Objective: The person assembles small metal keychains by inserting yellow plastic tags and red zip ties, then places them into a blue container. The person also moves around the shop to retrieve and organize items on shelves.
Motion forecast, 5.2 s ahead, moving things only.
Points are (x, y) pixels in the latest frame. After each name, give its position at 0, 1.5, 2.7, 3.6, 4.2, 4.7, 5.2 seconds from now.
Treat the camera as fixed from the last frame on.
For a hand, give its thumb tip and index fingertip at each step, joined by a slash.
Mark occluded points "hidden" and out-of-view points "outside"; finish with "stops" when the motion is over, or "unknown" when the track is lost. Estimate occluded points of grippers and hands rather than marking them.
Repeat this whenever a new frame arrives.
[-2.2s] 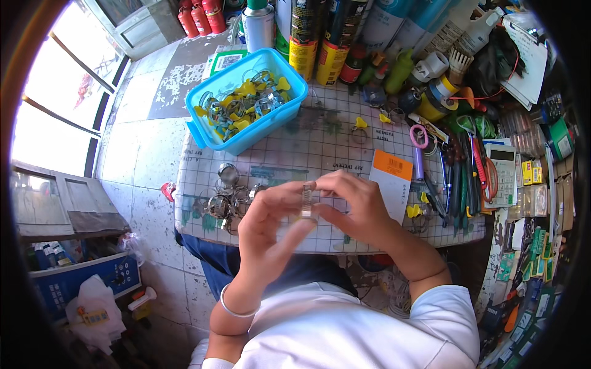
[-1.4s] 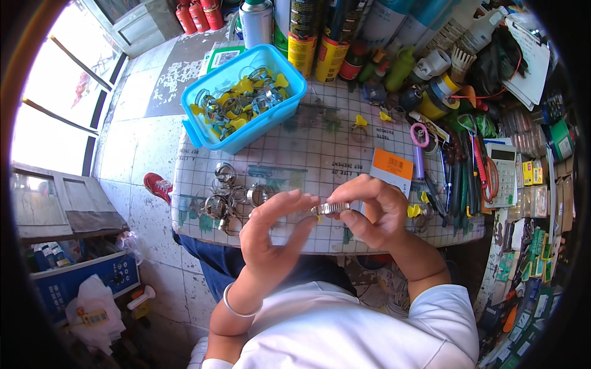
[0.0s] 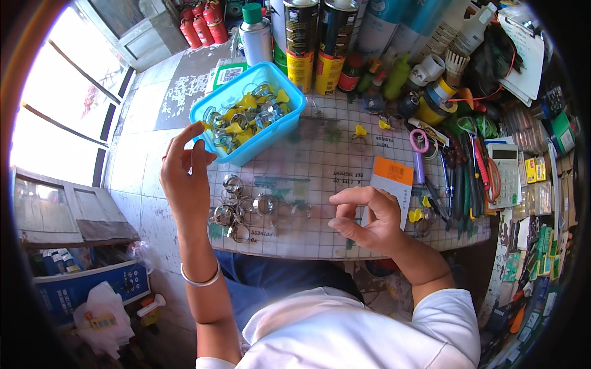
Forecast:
hose clamp with yellow key: (360, 135) (337, 207) hidden hidden hidden hidden hidden
hose clamp with yellow key: (386, 125) (386, 125) (386, 125) (379, 120) (303, 201) (316, 225) (303, 225)
left hand: (202, 143)/(201, 126) (316, 215)/(319, 205) (328, 206)/(335, 193) (345, 231)/(355, 227) (333, 239)/(339, 231) (317, 237)/(303, 213) (288, 223)/(288, 209)
right hand: (330, 225)/(335, 203) (345, 211)/(350, 198) (338, 195)/(343, 166) (391, 110)/(386, 98) (309, 189)/(293, 179) (315, 218)/(313, 203) (321, 228)/(315, 209)

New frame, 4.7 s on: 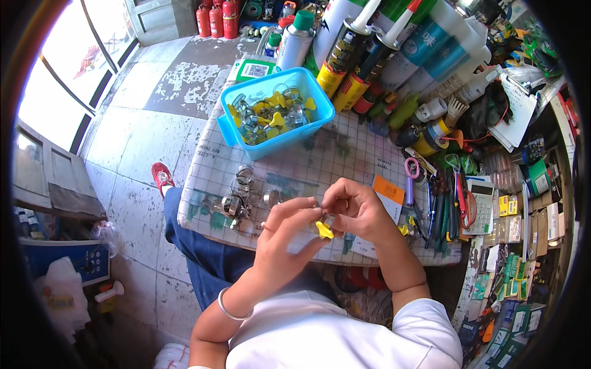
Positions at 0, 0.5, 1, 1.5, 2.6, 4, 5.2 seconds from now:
thin red tie wire: (489, 129) (489, 129) (489, 129) (489, 129) (508, 150) (356, 271) (347, 274)
bunch of steel hose clamps: (272, 198) (272, 198) (272, 198) (272, 198) (272, 198) (295, 209) (289, 209)
left hand: (323, 238)/(320, 212) (291, 223)/(296, 209) (293, 224)/(292, 205) (248, 230)/(224, 185) (254, 218)/(240, 198) (288, 226)/(286, 222) (292, 226)/(289, 216)
right hand: (327, 219)/(327, 205) (338, 227)/(332, 209) (331, 214)/(332, 199) (318, 196)/(319, 165) (402, 188)/(404, 183) (317, 221)/(316, 212) (312, 219)/(315, 211)

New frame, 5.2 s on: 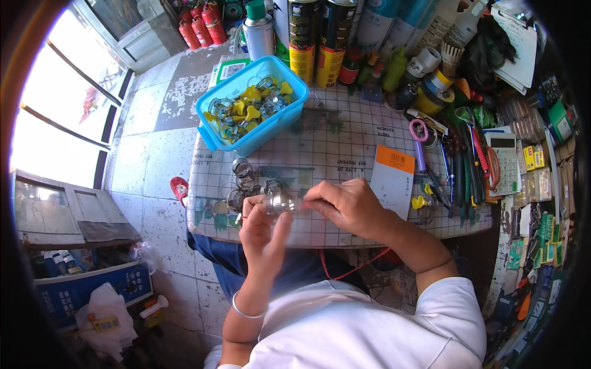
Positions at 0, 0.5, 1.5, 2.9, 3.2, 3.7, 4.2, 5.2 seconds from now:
thin red tie wire: (325, 266) (326, 255) (327, 252) (381, 167) (381, 180) (354, 189) (339, 174) (343, 176)
bunch of steel hose clamps: (281, 200) (285, 201) (302, 199) (318, 175) (320, 173) (313, 176) hidden hidden
handful of steel hose clamps: hidden hidden hidden hidden hidden hidden (268, 182) (287, 200)
left hand: (290, 216)/(284, 206) (296, 216)/(281, 212) (293, 210)/(294, 200) (258, 163)/(259, 159) (300, 195)/(300, 189) (272, 203)/(270, 191) (263, 200)/(264, 188) (287, 213)/(288, 206)
right hand: (311, 206)/(310, 197) (313, 202)/(312, 194) (311, 203)/(309, 196) (405, 122)/(385, 125) (369, 176)/(329, 137) (320, 194)/(311, 191) (324, 175)/(316, 177) (323, 179)/(316, 180)

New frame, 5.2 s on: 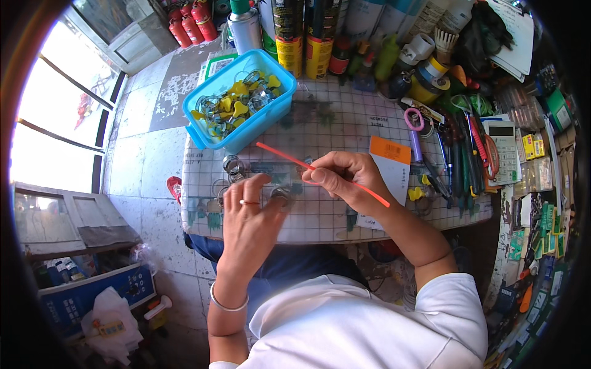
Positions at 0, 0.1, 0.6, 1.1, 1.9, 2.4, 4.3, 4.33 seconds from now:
thin red tie wire: (323, 173) (323, 174) (321, 184) (333, 188) (324, 182) (324, 181) (323, 186) (324, 187)
bunch of steel hose clamps: hidden hidden (304, 170) (307, 167) (306, 172) (297, 182) (319, 188) (319, 189)
handful of steel hose clamps: (280, 196) (282, 200) (243, 174) (273, 182) (290, 185) hidden hidden hidden
left hand: (280, 209)/(280, 202) (285, 211)/(282, 205) (233, 178)/(246, 162) (271, 186)/(266, 175) (281, 197)/(289, 176) (272, 191)/(276, 185) (262, 188)/(258, 180) (258, 185)/(254, 178)
right hand: (314, 174)/(307, 175) (313, 175)/(307, 176) (315, 190)/(313, 190) (307, 192)/(307, 189) (307, 188)/(305, 164) (309, 180)/(303, 165) (310, 192)/(306, 187) (309, 193)/(306, 187)

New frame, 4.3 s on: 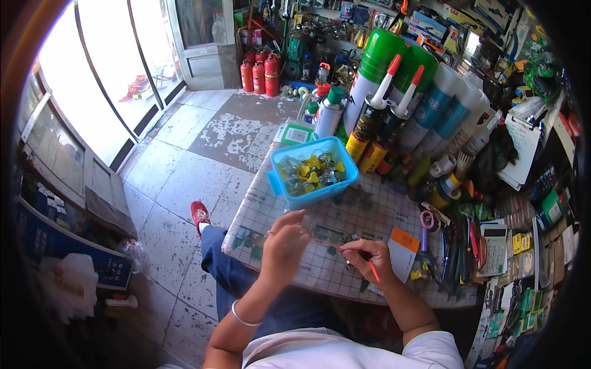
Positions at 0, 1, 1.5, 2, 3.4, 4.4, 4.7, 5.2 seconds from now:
bunch of steel hose clamps: (352, 253) (352, 241) (346, 243) (344, 243) (339, 257) stops
handful of steel hose clamps: hidden (279, 238) (279, 238) (279, 238) (273, 241) (267, 238) (260, 237) (265, 227)
left hand: (309, 237)/(308, 231) (322, 253)/(319, 247) (320, 248)/(320, 241) (316, 241)/(319, 236) (265, 238)/(267, 229) (261, 240)/(267, 228) (254, 236)/(260, 226) (258, 225)/(263, 212)

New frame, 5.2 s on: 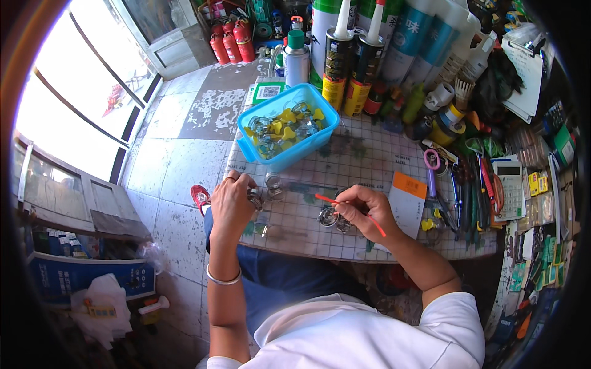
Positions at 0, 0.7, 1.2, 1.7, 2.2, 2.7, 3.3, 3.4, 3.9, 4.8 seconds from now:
thin red tie wire: (351, 208) (347, 225) (350, 224) (345, 228) (340, 234) (344, 231) (354, 207) (351, 204) (347, 207) (343, 223)
bunch of steel hose clamps: (332, 218) (339, 201) (344, 198) (345, 197) (345, 198) (343, 198) (331, 223) (334, 222) (338, 225) (345, 198)
handful of steel hose clamps: (254, 197) (270, 224) (300, 207) (307, 217) (315, 220) hidden hidden hidden hidden hidden
steel hose clamp: (274, 191) (274, 191) (274, 191) (274, 191) (274, 191) (274, 191) (274, 191) (274, 191) (272, 196) (289, 204)
left hand: (247, 197)/(249, 182) (271, 224)/(274, 201) (306, 205)/(302, 188) (310, 223)/(308, 202) (306, 231)/(309, 211) (300, 223)/(297, 212) (293, 209)/(287, 196) (281, 217)/(279, 202) (275, 206)/(268, 195) (289, 213)/(292, 207)
right hand: (337, 208)/(337, 205) (327, 227)/(329, 224) (336, 223)/(341, 222) (330, 222)/(337, 221) (328, 225)/(337, 225) (330, 223)/(330, 218) (340, 211)/(329, 210) (343, 206)/(332, 206) (337, 211)/(328, 209) (328, 223)/(325, 215)

